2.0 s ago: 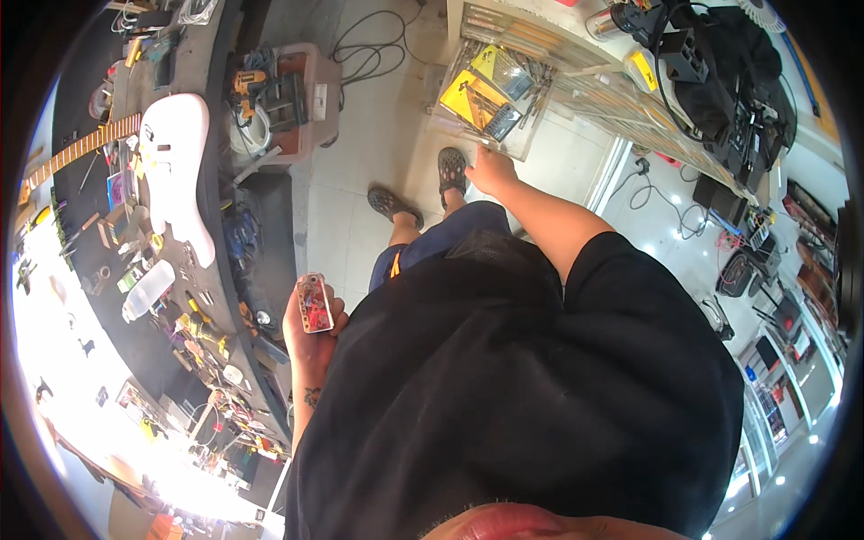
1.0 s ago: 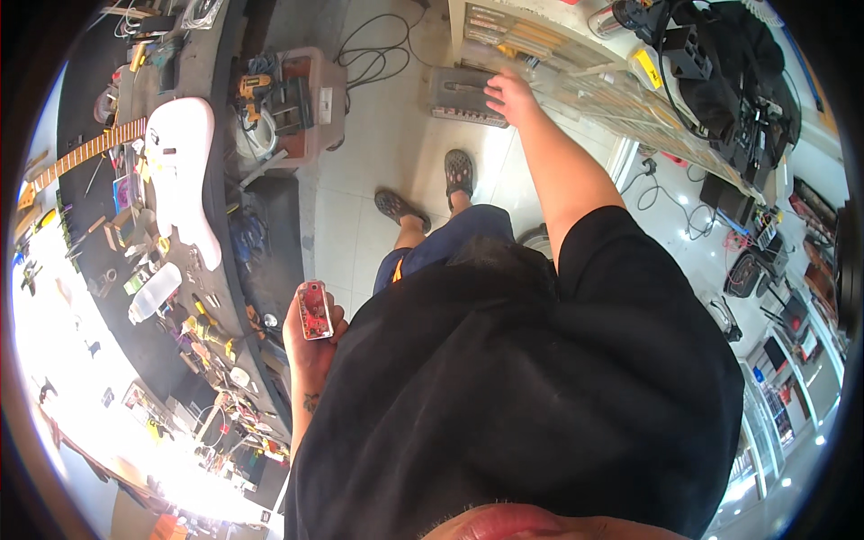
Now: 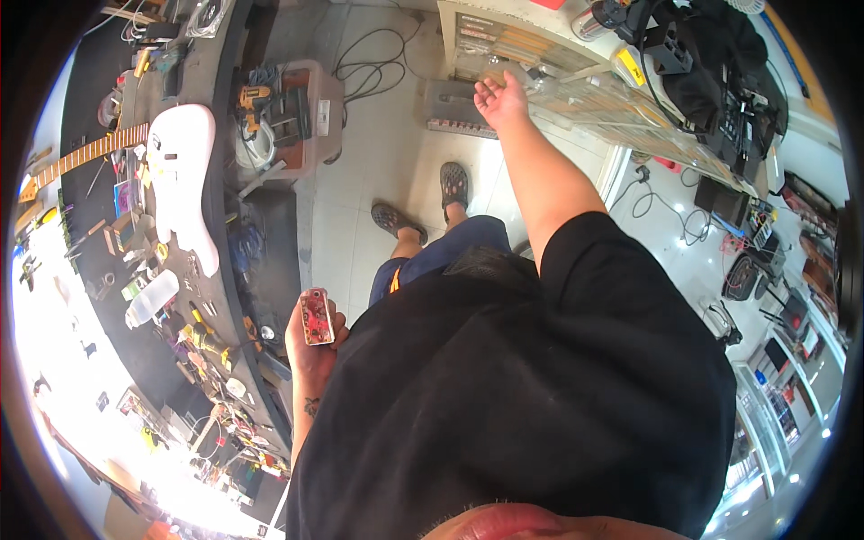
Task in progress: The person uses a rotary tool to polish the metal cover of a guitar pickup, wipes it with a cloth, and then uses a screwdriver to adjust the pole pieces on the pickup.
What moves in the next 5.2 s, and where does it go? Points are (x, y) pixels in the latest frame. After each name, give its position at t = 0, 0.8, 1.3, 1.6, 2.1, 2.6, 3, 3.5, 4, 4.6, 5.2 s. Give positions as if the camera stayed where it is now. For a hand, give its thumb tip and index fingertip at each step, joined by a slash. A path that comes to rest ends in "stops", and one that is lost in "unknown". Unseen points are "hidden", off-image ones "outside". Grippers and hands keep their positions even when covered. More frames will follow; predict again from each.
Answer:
chrome guitar bridge plate: (316, 317) (316, 310) (310, 303) (311, 300) (317, 294) (294, 300) (286, 312) (280, 312) (280, 312) (281, 316) (246, 328)
dark tapered metal file: hidden hidden (473, 145) (473, 145) (466, 120) (319, 280) (295, 310) (291, 312) (299, 306) (304, 307) (254, 337)
clear drawer with blue disc: hidden (518, 61) (497, 111) (477, 95) stops
left hand: (303, 295)/(319, 305) (303, 287)/(318, 298) (299, 278)/(314, 289) (301, 278)/(318, 284) (302, 272)/(315, 274) (251, 280)/(266, 263) (243, 291)/(254, 274) (241, 291)/(251, 274) (246, 292)/(256, 275) (249, 299)/(255, 278) (219, 313)/(225, 294)
right hand: (506, 75)/(497, 76) (517, 66)/(510, 69) (487, 153)/(480, 159) (456, 178)/(460, 182) (481, 140)/(483, 129) (367, 268)/(344, 260) (338, 296)/(314, 294) (323, 304)/(314, 287) (334, 302)/(326, 285) (330, 309)/(344, 289) (279, 341)/(284, 326)

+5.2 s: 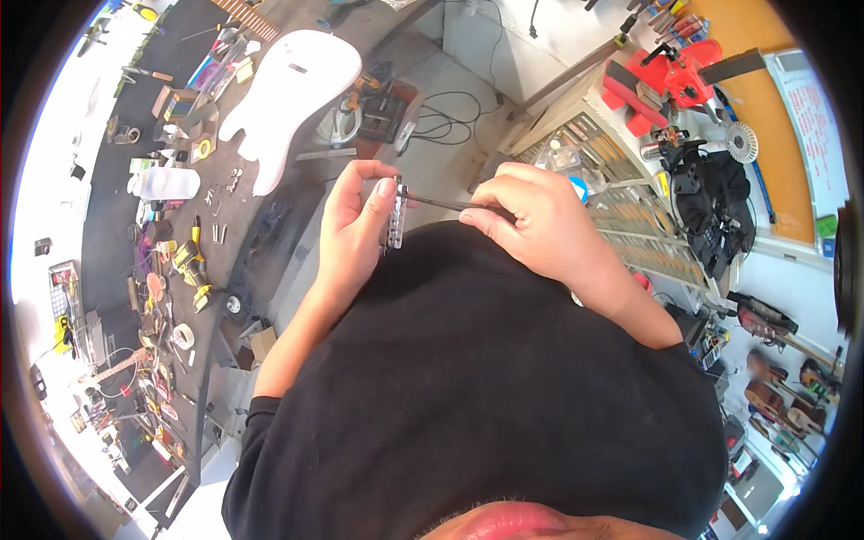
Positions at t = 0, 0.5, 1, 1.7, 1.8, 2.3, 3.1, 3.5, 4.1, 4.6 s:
chrome guitar bridge plate: (396, 215) (320, 234) (290, 253) (282, 262) (282, 263) (253, 258) (261, 270) (259, 269) (269, 270) (279, 274)
dark tapered metal file: (456, 207) (363, 229) (323, 248) (314, 259) (315, 261) (305, 264) (285, 273) (280, 270) (294, 275) (302, 273)
left hand: (386, 183)/(394, 175) (306, 204)/(321, 198) (280, 222)/(293, 216) (272, 235)/(287, 226) (270, 235)/(286, 226) (231, 228)/(257, 221) (235, 237)/(263, 227) (242, 237)/(256, 229) (256, 243)/(269, 233) (267, 246)/(280, 239)
right hand: (471, 223)/(493, 210) (378, 247)/(397, 234) (339, 259)/(348, 244) (320, 270)/(338, 259) (324, 268)/(341, 267) (317, 268)/(328, 284) (317, 279)/(298, 265) (311, 277)/(298, 263) (312, 282)/(314, 266) (319, 279)/(325, 266)

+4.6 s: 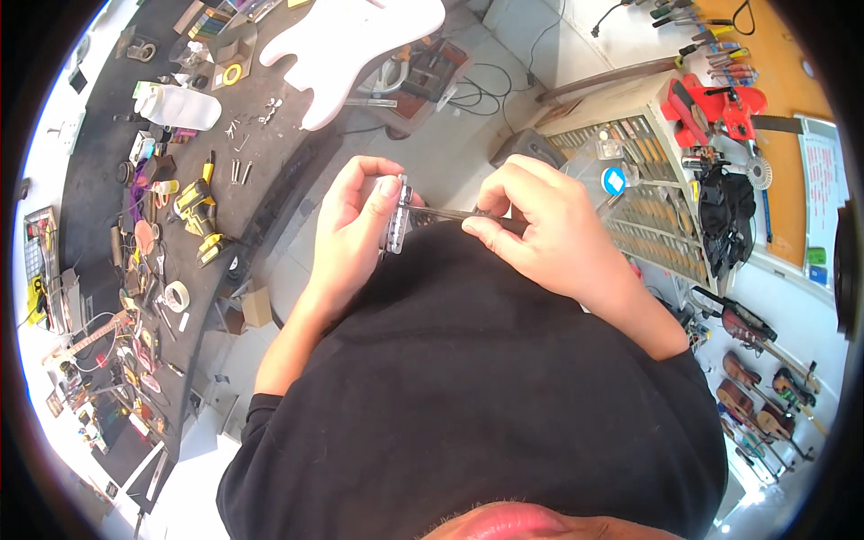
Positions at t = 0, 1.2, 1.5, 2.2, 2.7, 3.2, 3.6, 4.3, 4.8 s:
chrome guitar bridge plate: (398, 216) (402, 196) (398, 194) (394, 186) (401, 188) (400, 191) (402, 193) (399, 197) (376, 181)
dark tapered metal file: (464, 216) (466, 203) (450, 200) (453, 194) (454, 194) (455, 200) (456, 202) (452, 207) (445, 200)
left hand: (392, 178)/(402, 172) (400, 159)/(410, 156) (393, 151)/(404, 149) (378, 135)/(403, 136) (397, 142)/(410, 143) (398, 143)/(409, 144) (400, 149)/(409, 148) (398, 152)/(406, 151) (367, 137)/(387, 135)
right hand: (479, 226)/(494, 212) (471, 216)/(491, 207) (469, 215)/(486, 210) (473, 209)/(484, 199) (474, 208)/(486, 204) (471, 215)/(493, 207) (463, 216)/(475, 202) (462, 219)/(481, 213) (456, 218)/(468, 210)

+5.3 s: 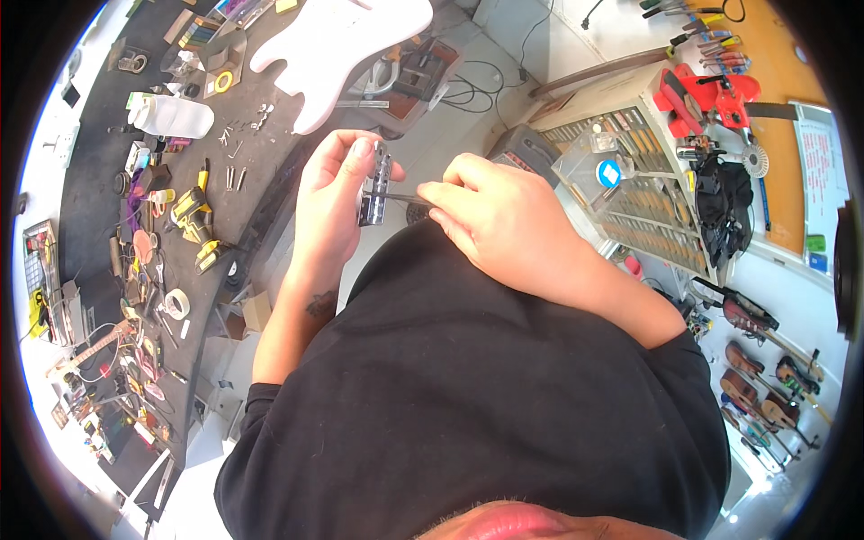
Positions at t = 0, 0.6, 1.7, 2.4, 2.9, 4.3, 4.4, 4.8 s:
chrome guitar bridge plate: (374, 185) (372, 187) (386, 195) (388, 199) (324, 183) (349, 189) stops
dark tapered metal file: (420, 201) (421, 206) (428, 209) (420, 211) (501, 166) (426, 223) stops
left hand: (364, 141)/(382, 138) (367, 142)/(379, 142) (386, 148)/(391, 148) (387, 154)/(393, 151) (292, 142)/(344, 131) (319, 139)/(352, 131) (324, 138)/(353, 132) (329, 142)/(353, 136)
right hand: (444, 213)/(443, 203) (436, 218)/(435, 205) (438, 221)/(451, 207) (432, 223)/(450, 215) (495, 159)/(476, 160) (472, 232)/(462, 219) (470, 228)/(457, 217) (454, 224)/(456, 199)

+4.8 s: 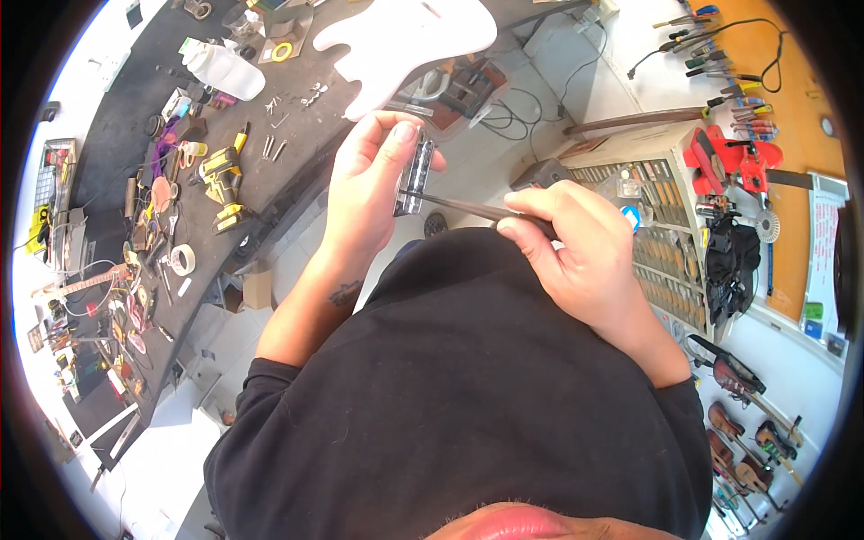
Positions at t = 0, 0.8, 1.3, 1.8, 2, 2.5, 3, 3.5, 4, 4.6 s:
chrome guitar bridge plate: (413, 173) (418, 177) (421, 176) (429, 185) (430, 185) (406, 170) (396, 168) (399, 171) (340, 227) (349, 399)
dark tapered metal file: (486, 212) (486, 213) (489, 214) (492, 220) (495, 223) (482, 213) (476, 209) (463, 208) (487, 153) (338, 341)
left hand: (405, 126)/(426, 127) (409, 128)/(429, 129) (411, 127)/(430, 127) (427, 136)/(436, 140) (428, 138)/(437, 140) (397, 128)/(414, 129) (381, 120)/(407, 122) (386, 126)/(407, 127) (280, 206)/(329, 174) (284, 422)/(297, 380)
right hand: (510, 225)/(519, 202) (508, 228)/(515, 192) (507, 234)/(521, 198) (508, 236)/(521, 214) (502, 239)/(517, 214) (504, 224)/(506, 207) (490, 226)/(502, 209) (486, 221)/(496, 204) (474, 208)/(490, 198) (381, 402)/(384, 361)

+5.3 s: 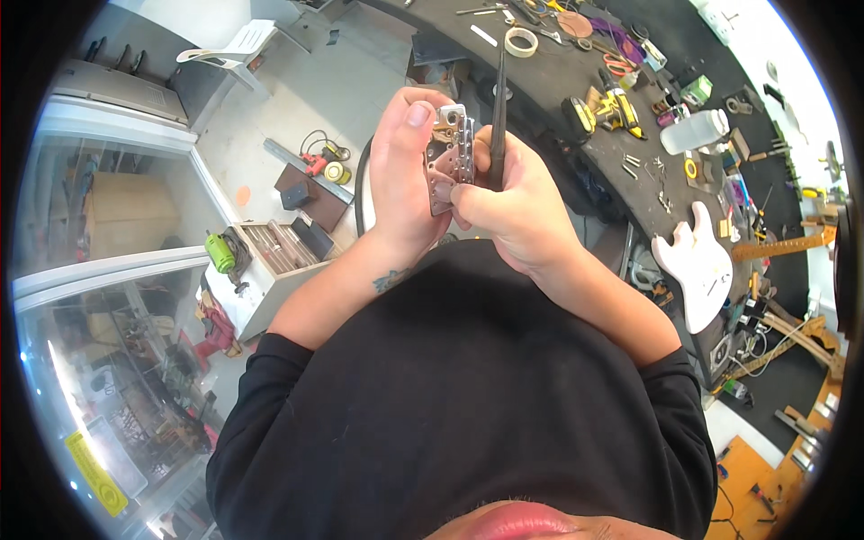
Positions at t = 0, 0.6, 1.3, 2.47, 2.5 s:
chrome guitar bridge plate: (448, 158) (415, 115) (357, 102) (553, 73) (555, 72)
dark tapered metal file: (498, 132) (448, 86) (382, 91) (645, 94) (650, 99)
left hand: (404, 103)/(438, 106) (369, 72)/(406, 76) (329, 81)/(357, 80) (555, 80)/(558, 77) (556, 80)/(558, 75)
right hand: (458, 194)/(477, 167) (420, 144)/(417, 119) (363, 122)/(360, 110) (637, 90)/(630, 86) (642, 97)/(637, 93)

